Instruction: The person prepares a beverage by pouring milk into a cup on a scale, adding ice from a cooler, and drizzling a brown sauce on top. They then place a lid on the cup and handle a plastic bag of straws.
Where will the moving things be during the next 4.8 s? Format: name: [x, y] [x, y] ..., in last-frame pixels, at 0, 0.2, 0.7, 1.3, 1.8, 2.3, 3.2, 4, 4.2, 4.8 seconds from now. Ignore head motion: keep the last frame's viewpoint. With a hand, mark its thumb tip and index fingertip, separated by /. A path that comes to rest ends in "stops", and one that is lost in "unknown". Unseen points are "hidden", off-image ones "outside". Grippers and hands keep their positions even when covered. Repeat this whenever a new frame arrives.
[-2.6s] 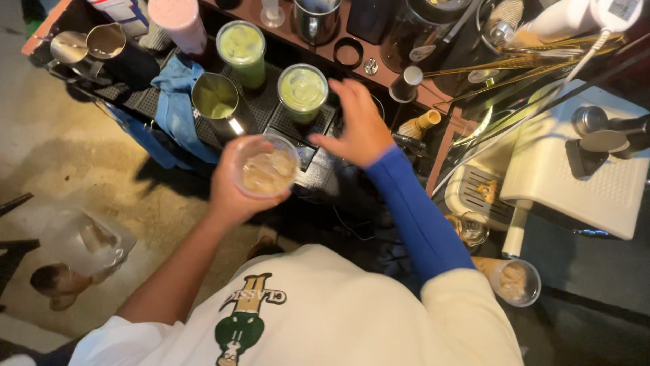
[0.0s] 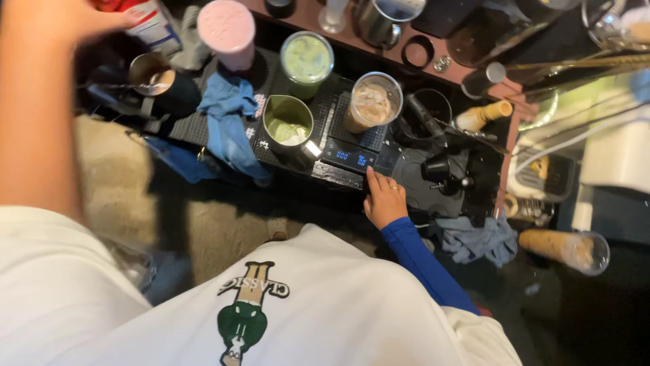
red and blue milk carton: hidden [141, 13] [172, 58] [263, 187] [373, 129] [348, 129] [336, 124] [357, 115] [389, 114] [299, 178]
white carton screw cap: hidden hidden hidden [294, 192] [432, 137] [434, 166] [432, 160] [435, 158] [444, 148] [314, 184]
right hand: [369, 197]/[370, 167] [367, 195]/[372, 170] [354, 161]/[364, 156] [277, 202]/[304, 188] [428, 151]/[430, 126] [433, 173]/[433, 157] [430, 167]/[431, 151] [432, 164]/[434, 148] [439, 160]/[445, 134] [323, 200]/[313, 176]

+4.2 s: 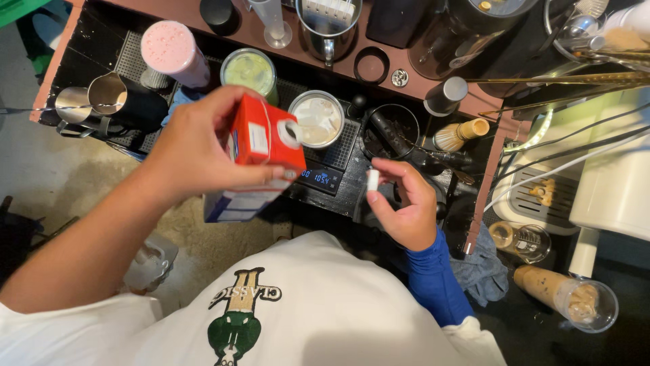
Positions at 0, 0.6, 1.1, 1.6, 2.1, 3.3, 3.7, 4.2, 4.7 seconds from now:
clear cup of pale iced coffee: [316, 120] [316, 120] [308, 122] [120, 7] [107, 31] hidden hidden [96, 38] [96, 38]
clear cup of darker iced coffee: [569, 297] [569, 297] [569, 297] [569, 297] [569, 297] [564, 289] [588, 318] [333, 130] [330, 114]
red and blue milk carton: [256, 155] [188, 216] [147, 213] [97, 217] [74, 221] [247, 220] [222, 214] [170, 203] [172, 183]
white carton screw cap: [373, 180] [215, 219] [170, 211] [118, 211] [93, 211] [269, 208] [243, 200] [193, 188] [196, 168]
left hand: [278, 178]/[262, 111] [193, 253]/[206, 187] [154, 243]/[149, 188] [110, 239]/[90, 193] [91, 236]/[63, 198] [250, 240]/[253, 178] [229, 235]/[225, 174] [180, 224]/[169, 160] [184, 205]/[169, 139]
right hand: [368, 193]/[372, 165] [222, 235]/[209, 211] [296, 152]/[305, 85] [108, 50]/outside [101, 56]/outside [561, 289]/[625, 301] [562, 333]/outside [316, 150]/[346, 96] [330, 183]/[344, 165]

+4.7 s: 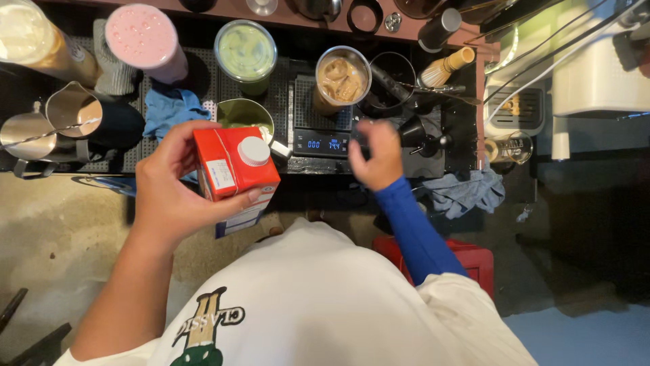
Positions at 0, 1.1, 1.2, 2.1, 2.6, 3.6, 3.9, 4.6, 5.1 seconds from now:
red and blue milk carton: [237, 173] [319, 113] [327, 102] [367, 214] [421, 276] [435, 304] [437, 308] [449, 327] [473, 357]
white carton screw cap: [254, 150] [330, 110] [332, 101] [373, 153] stops
metal ice scoop: hidden hidden hidden hidden outside [465, 351] outside [471, 352] outside
left hand: [256, 191]/[218, 127] [344, 140]/[314, 77] [349, 128]/[319, 63] [357, 241]/[380, 190] [403, 291]/[446, 260] [417, 321]/[459, 285] [418, 324]/[462, 289] [433, 344]/[473, 306] outside/[494, 341]
right hand: [352, 141]/[364, 119] [361, 107]/[345, 79] [368, 96]/[351, 67] [392, 180]/[415, 168] outside outside outside outside outside

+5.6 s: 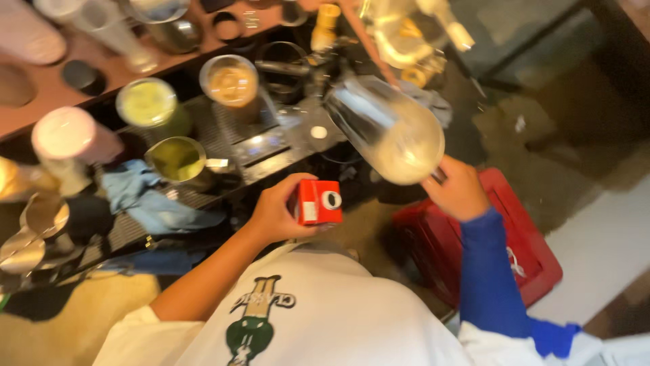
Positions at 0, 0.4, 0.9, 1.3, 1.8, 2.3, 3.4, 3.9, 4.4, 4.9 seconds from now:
red and blue milk carton: [318, 202] [242, 200] [296, 179] [337, 170] [180, 131] [173, 115] [191, 117] stops
metal ice scoop: [389, 130] [280, 95] [605, 291] hidden hidden hidden hidden hidden hidden hidden
left hand: [324, 229]/[315, 181] [256, 222]/[234, 176] [303, 199]/[293, 148] [339, 190]/[335, 137] [208, 142]/[166, 86] [206, 106]/[162, 72] [217, 99]/[175, 76] [215, 99]/[172, 74] stops
right hand: [423, 177]/[422, 159] [332, 120]/[341, 113] [540, 286]/[545, 274] [506, 302]/[520, 297] [321, 194]/[325, 173] [295, 140]/[284, 136] [301, 122]/[288, 117] [303, 123]/[291, 119] [319, 116]/[317, 112] [320, 133]/[321, 122]

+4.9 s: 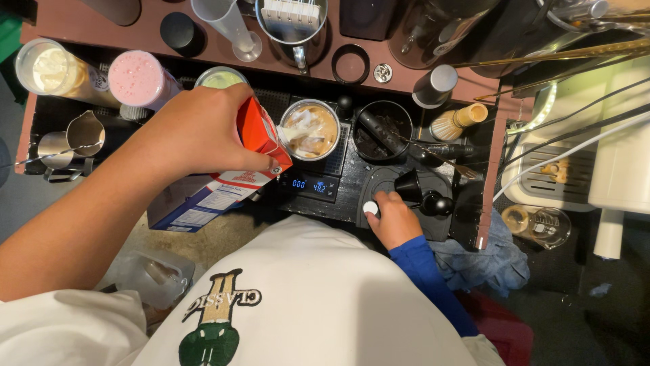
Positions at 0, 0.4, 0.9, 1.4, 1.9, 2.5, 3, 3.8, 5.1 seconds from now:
red and blue milk carton: [230, 169] [225, 170] [227, 173] [226, 169] [226, 170] [225, 172] [225, 172] [225, 156] [223, 158]
left hand: [266, 170]/[245, 107] [264, 173]/[244, 109] [265, 173]/[246, 110] [263, 168]/[236, 111] [262, 163]/[236, 105] [260, 167]/[234, 108] [261, 169]/[236, 109] [257, 160]/[247, 103] [261, 157]/[242, 101]
right hand: [369, 214]/[378, 204] [394, 204]/[400, 202] [536, 18]/[564, 5] [595, 69]/[586, 71] [380, 117]/[378, 113] [351, 112]/[353, 112] [360, 121]/[359, 124] [517, 304]/[509, 307] [485, 246]/[478, 249]

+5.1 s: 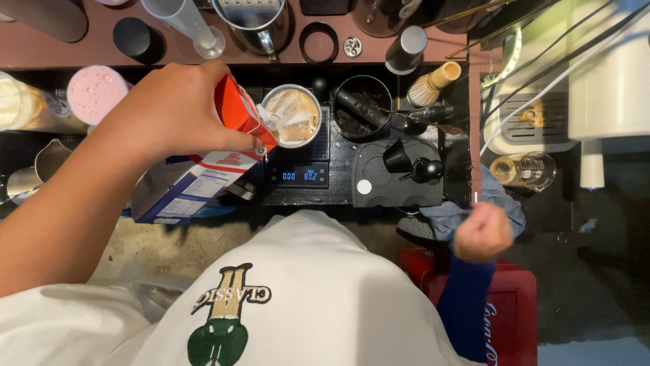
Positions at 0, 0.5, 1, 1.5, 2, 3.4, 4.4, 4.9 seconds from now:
red and blue milk carton: [211, 158] [210, 160] [214, 175] [227, 199] [157, 324] [48, 199] hidden hidden
white carton screw cap: [364, 187] [366, 181] [362, 187] [343, 196] [158, 330] [42, 181] hidden hidden
left hand: [249, 149]/[219, 97] [249, 154]/[215, 103] [253, 165]/[217, 115] [263, 212]/[224, 152] [178, 348]/[165, 287] [98, 230]/outside outside outside
right hand: [481, 199]/[475, 204] [355, 194]/[352, 177] [360, 195]/[359, 179] [344, 208]/[340, 175] [198, 314]/[176, 306] [154, 246]/[163, 242] outside outside

